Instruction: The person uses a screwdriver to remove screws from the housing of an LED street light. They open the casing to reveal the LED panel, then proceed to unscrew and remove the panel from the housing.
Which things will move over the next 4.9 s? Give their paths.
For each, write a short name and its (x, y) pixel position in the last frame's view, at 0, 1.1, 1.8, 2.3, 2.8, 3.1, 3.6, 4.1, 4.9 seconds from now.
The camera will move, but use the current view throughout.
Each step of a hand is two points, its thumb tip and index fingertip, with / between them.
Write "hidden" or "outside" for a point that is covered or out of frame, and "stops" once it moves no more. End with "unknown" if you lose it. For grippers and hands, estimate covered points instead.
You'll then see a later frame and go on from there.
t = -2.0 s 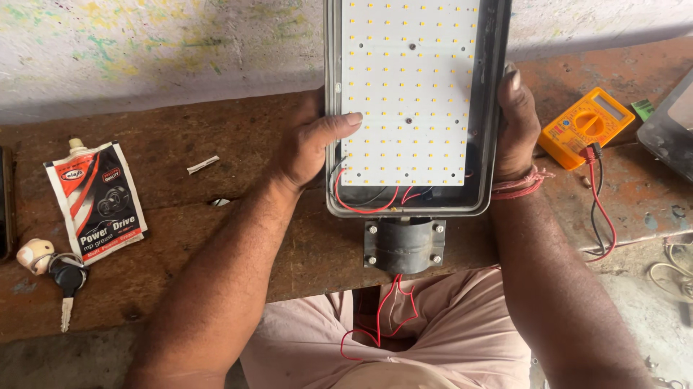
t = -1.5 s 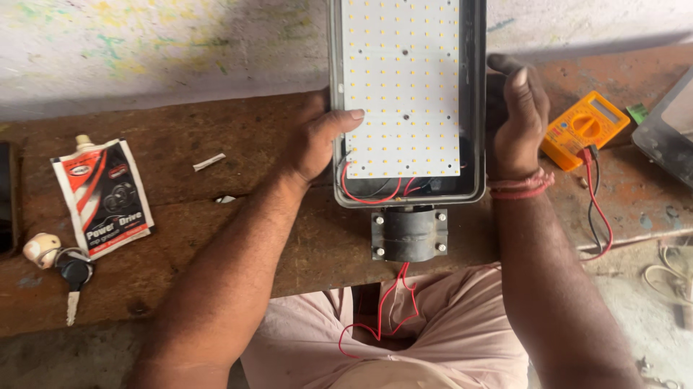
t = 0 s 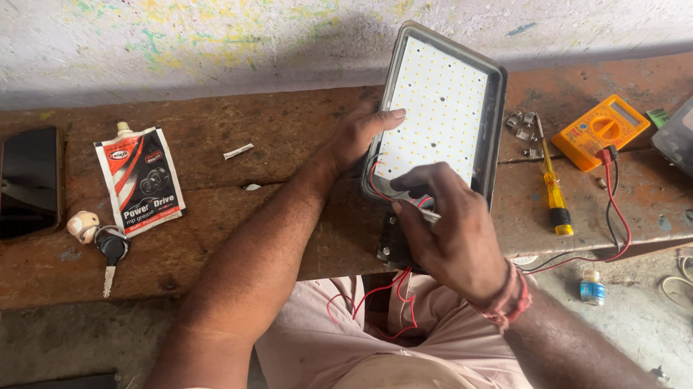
LED street light with grey housing: (434, 140) (434, 140) (432, 144) (429, 143) (429, 145) (427, 147) (424, 147) (426, 149) (420, 147)
yellow screwdriver with black tape: (553, 189) (553, 189) (553, 189) (553, 189) (553, 189) (553, 189) (553, 189) (557, 194) (573, 182)
left hand: (398, 115)/(416, 100) (399, 116)/(418, 117) (396, 118)/(415, 112) (390, 119)/(411, 113) (390, 121)/(411, 120) (390, 123)/(408, 122) (389, 124)/(405, 129) (388, 126)/(401, 134) (388, 113)/(387, 133)
right hand: (400, 206)/(408, 184) (394, 188)/(406, 173) (393, 225)/(403, 208) (442, 327)/(442, 306) (460, 348)/(458, 325) (466, 343)/(464, 322) (479, 315)/(477, 297) (539, 223)/(559, 219) (580, 213)/(584, 208)

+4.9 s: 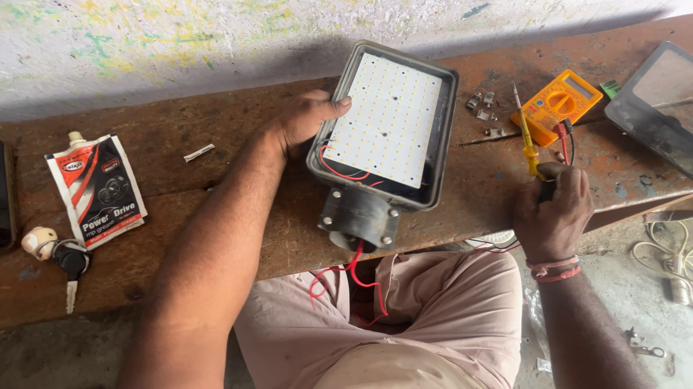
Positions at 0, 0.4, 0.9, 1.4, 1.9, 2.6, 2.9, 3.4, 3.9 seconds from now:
yellow screwdriver with black tape: (531, 155) (529, 155) (523, 152) (521, 153) (558, 115) (429, 76) (416, 83) (414, 86) (398, 68)
left hand: (347, 102)/(351, 123) (354, 109)/(358, 121) (355, 110)/(363, 108) (357, 104)/(360, 114) (356, 117)/(352, 122) (398, 137)/(404, 124) (398, 140)/(398, 132) (397, 140)/(394, 133) (393, 135)/(390, 129)
right hand: (541, 184)/(544, 179) (538, 176)/(542, 174) (525, 176)/(536, 168) (524, 178)/(534, 173) (577, 157)/(591, 150) (442, 49)/outside (425, 62)/(425, 4) (423, 69)/(422, 12) (390, 48)/(410, 15)

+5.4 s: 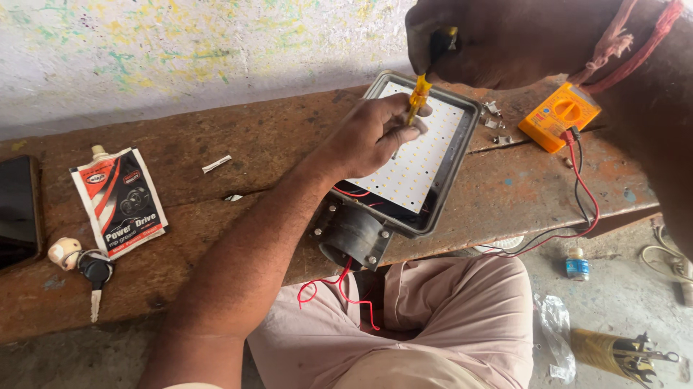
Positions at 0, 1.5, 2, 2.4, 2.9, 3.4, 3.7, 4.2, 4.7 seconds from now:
yellow screwdriver with black tape: (421, 89) (419, 84) (420, 61) (423, 65) (453, 68) (496, 39) (517, 29) (437, 78) (421, 94)
small dark screw: (393, 158) (395, 153) (396, 161) hidden hidden hidden (416, 125) hidden hidden
left hand: (420, 132)/(421, 120) (427, 134)/(400, 118) (423, 131)/(405, 108) (415, 130)/(409, 115) (392, 146)/(393, 134) (392, 143)/(401, 141) (394, 146)/(396, 145) (407, 118)/(404, 118) (397, 110)/(398, 115)
right hand: (437, 71)/(434, 57) (403, 54)/(418, 11) (411, 104)/(408, 74) (410, 108)/(405, 76) (420, 111)/(421, 87) (463, 70)/(469, 46) (486, 51)/(489, 34) (434, 118)/(427, 100) (414, 114)/(413, 99)

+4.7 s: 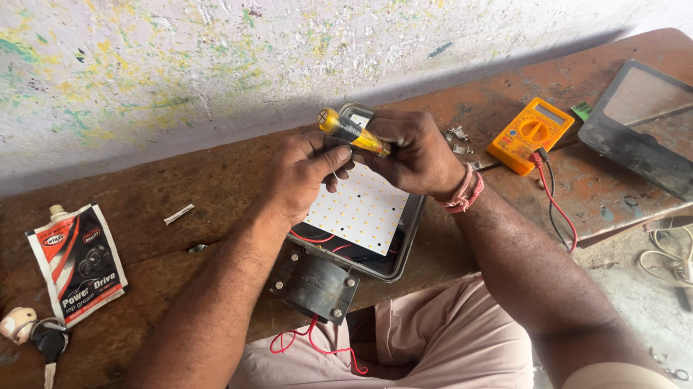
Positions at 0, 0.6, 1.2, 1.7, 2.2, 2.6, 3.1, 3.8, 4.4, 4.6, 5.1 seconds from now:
yellow screwdriver with black tape: (364, 138) (439, 80) (365, 143) (372, 130) (456, 94) (472, 82) (473, 84) (477, 85) (475, 85) (477, 85) (483, 59)
left hand: (347, 152)/(350, 156) (346, 158)/(356, 149) (313, 149)/(323, 145) (309, 151)/(321, 145) (307, 150)/(318, 141) (506, 300)/(518, 264) outside/(641, 371) outside/(682, 386) outside outside (476, 198)/(450, 195)
right hand: (359, 158)/(356, 144) (415, 104)/(419, 105) (375, 160)/(382, 151) (382, 147)/(389, 145) (458, 114)/(467, 114) (465, 103)/(481, 91) (472, 106)/(486, 94) (472, 106)/(483, 96) (473, 104)/(485, 94) (467, 107)/(486, 96) (473, 70)/(473, 77)

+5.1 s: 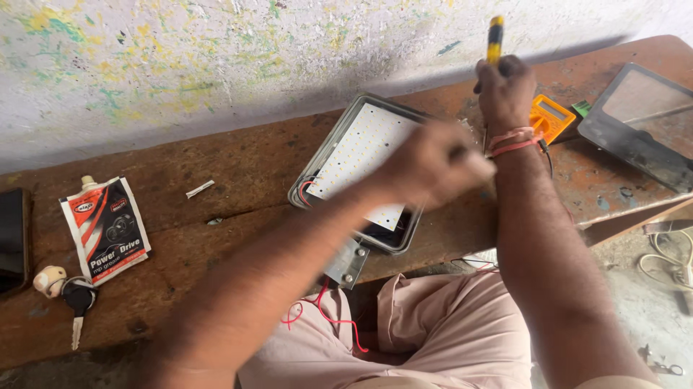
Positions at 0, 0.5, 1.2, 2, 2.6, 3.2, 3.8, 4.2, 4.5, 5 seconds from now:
yellow screwdriver with black tape: (494, 54) (415, 39) (396, 65) (395, 62) (391, 64) (392, 64) (388, 62) (393, 64) (412, 68) (387, 100)
left hand: (480, 174)/(456, 173) (391, 126)/(391, 117) (389, 130)/(391, 122) (392, 129)/(391, 126) (392, 128)/(393, 122) (392, 127)/(392, 123) (392, 126)/(388, 125) stops
right hand: (484, 64)/(483, 71) (400, 54)/(399, 30) (383, 98)/(386, 65) (374, 91)/(395, 77) (381, 88)/(381, 77) (383, 84)/(381, 75) (393, 48)/(405, 15) outside/(377, 7) outside/(421, 10) (387, 7)/(380, 12)

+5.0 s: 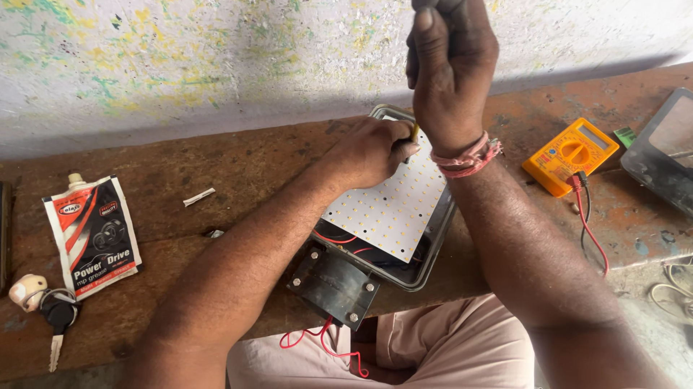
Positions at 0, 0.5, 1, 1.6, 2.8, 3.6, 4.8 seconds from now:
yellow screwdriver with black tape: (417, 124) (419, 105) (417, 102) (423, 89) (428, 90) (432, 80) (431, 83)
right hand: (430, 15)/(418, 19) (436, 19)/(422, 23) (452, 1)/(428, 30) outside/(424, 47) (487, 4)/(436, 32) (474, 27)/(444, 29) (478, 25)/(423, 51)

